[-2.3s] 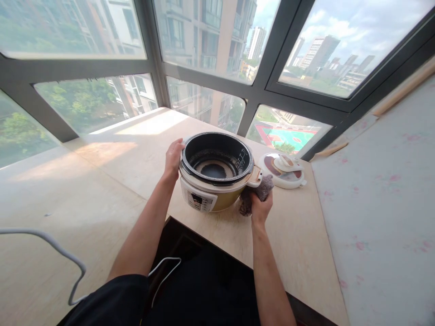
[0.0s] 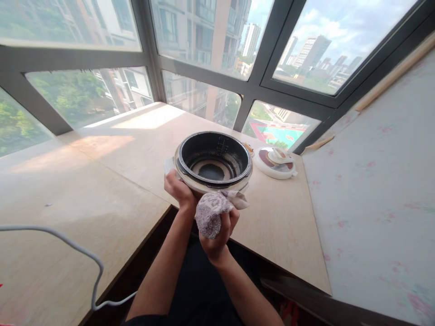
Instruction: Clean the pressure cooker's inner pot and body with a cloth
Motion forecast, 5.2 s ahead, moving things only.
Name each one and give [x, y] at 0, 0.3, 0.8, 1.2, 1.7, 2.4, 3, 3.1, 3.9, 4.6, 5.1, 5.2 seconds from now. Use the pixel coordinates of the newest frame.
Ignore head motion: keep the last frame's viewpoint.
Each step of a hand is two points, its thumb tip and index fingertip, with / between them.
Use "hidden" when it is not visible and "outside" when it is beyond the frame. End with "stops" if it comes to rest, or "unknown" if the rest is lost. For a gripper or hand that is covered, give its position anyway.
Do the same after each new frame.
gold and white pressure cooker body with black inner pot: [213, 170] [219, 169] [224, 173] [222, 174] [230, 178] [242, 184] [234, 180] [234, 180] [236, 175] [236, 173] stops
gray-purple patterned cloth: [213, 213] [228, 210] [241, 218] [239, 220] [247, 213] [264, 224] [280, 207] [282, 205] [286, 180] [251, 221] [255, 235] [275, 238]
left hand: [172, 171]/[176, 173] [184, 175]/[186, 168] [200, 185]/[193, 179] [184, 159]/[183, 156] unknown
right hand: [205, 218]/[223, 207] [220, 214]/[234, 208] [231, 218]/[245, 212] [233, 224]/[245, 209] [238, 215]/[255, 202] [248, 223]/[270, 220] [270, 206]/[284, 203] [271, 202]/[286, 199] [272, 177]/[285, 174] [238, 219]/[261, 215] [242, 231]/[270, 228] [258, 230]/[293, 232]

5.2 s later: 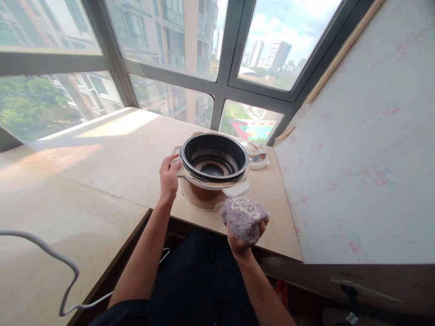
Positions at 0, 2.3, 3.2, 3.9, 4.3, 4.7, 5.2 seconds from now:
gold and white pressure cooker body with black inner pot: [213, 168] [225, 171] [219, 167] stops
gray-purple patterned cloth: [243, 218] [256, 196] [212, 201] [239, 203] [223, 204] [184, 185] [176, 152]
left hand: [179, 161]/[178, 155] [194, 142]/[195, 143] [185, 146]/[182, 146] [207, 204]/[207, 199] [203, 214]/[205, 200] [188, 191]/[177, 182] [177, 150]/[178, 150]
right hand: [231, 215]/[256, 209] [251, 185]/[263, 182] [208, 201]/[223, 191] [228, 199]/[244, 196] [209, 202]/[227, 195] [182, 213]/[194, 190] [259, 175]/[261, 173]

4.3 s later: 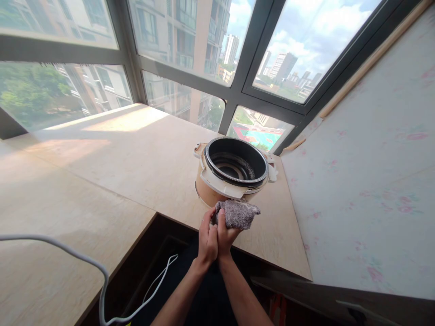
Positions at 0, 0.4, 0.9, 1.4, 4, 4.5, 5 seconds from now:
gold and white pressure cooker body with black inner pot: [235, 172] [235, 172] [235, 172] [235, 175] [229, 169] [229, 166] [223, 167]
gray-purple patterned cloth: [236, 215] [196, 191] [189, 156] [190, 168] hidden [181, 170] [185, 175]
left hand: [215, 224]/[216, 208] [201, 198]/[188, 187] [190, 154]/[190, 153] [189, 165]/[188, 163] unknown
right hand: [221, 211]/[239, 205] [197, 222]/[208, 198] [277, 188]/[277, 185] [268, 167]/[269, 166] [245, 142]/[248, 145] [263, 166]/[259, 162] [258, 157]/[257, 155]

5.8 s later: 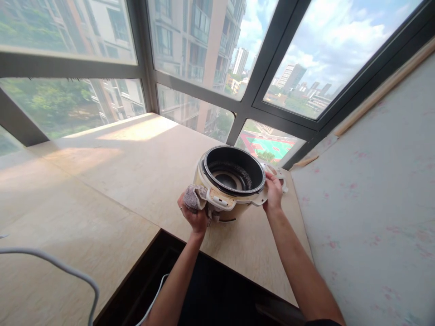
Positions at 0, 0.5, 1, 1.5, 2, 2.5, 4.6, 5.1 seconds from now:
gold and white pressure cooker body with black inner pot: [231, 183] [231, 183] [231, 183] [232, 184] [232, 184] [230, 184] [219, 179] [218, 186]
gray-purple patterned cloth: [197, 200] [185, 176] [189, 176] [198, 179] [193, 164] [197, 155] hidden hidden
left hand: [202, 197]/[188, 191] [189, 171]/[187, 168] [191, 177]/[184, 171] [207, 180]/[192, 167] [199, 159]/[193, 154] [207, 153]/[205, 151] unknown
right hand: [264, 177]/[265, 173] [263, 178]/[265, 174] [264, 179]/[265, 175] [265, 179]/[265, 175] [265, 180]/[264, 175] [264, 180]/[264, 175] [249, 195]/[240, 200] [261, 179]/[256, 187]

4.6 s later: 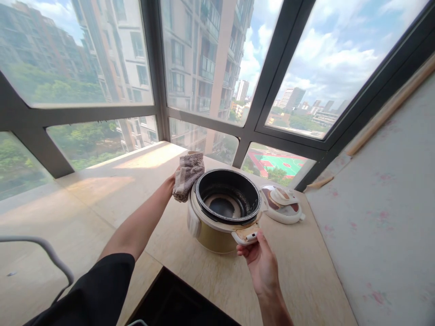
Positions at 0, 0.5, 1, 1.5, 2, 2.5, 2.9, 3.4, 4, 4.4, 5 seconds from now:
gray-purple patterned cloth: hidden hidden hidden [185, 233] [240, 285] [273, 290] [306, 291] [333, 284] [336, 301] [341, 306] [341, 306]
right hand: [257, 229]/[249, 233] [270, 208]/[266, 216] [270, 199]/[266, 205] [271, 198]/[265, 204] [270, 197]/[265, 206] [306, 272]/[283, 260] [304, 307]/[314, 274] [337, 305]/[343, 284] [324, 286]/[332, 270] [296, 207]/[297, 201] [274, 190]/[279, 188]

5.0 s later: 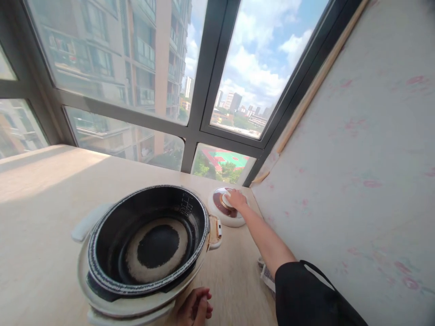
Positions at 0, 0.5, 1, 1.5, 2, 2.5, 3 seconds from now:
round white and steel cooker lid: [228, 206] [241, 207] [254, 193] [199, 208] [170, 229] [161, 231] [160, 230]
right hand: [226, 194]/[230, 191] [240, 196]/[244, 193] [256, 172]/[265, 179] [194, 183]/[214, 182] [156, 206]/[174, 195] [144, 210]/[158, 195] [143, 203]/[155, 192]

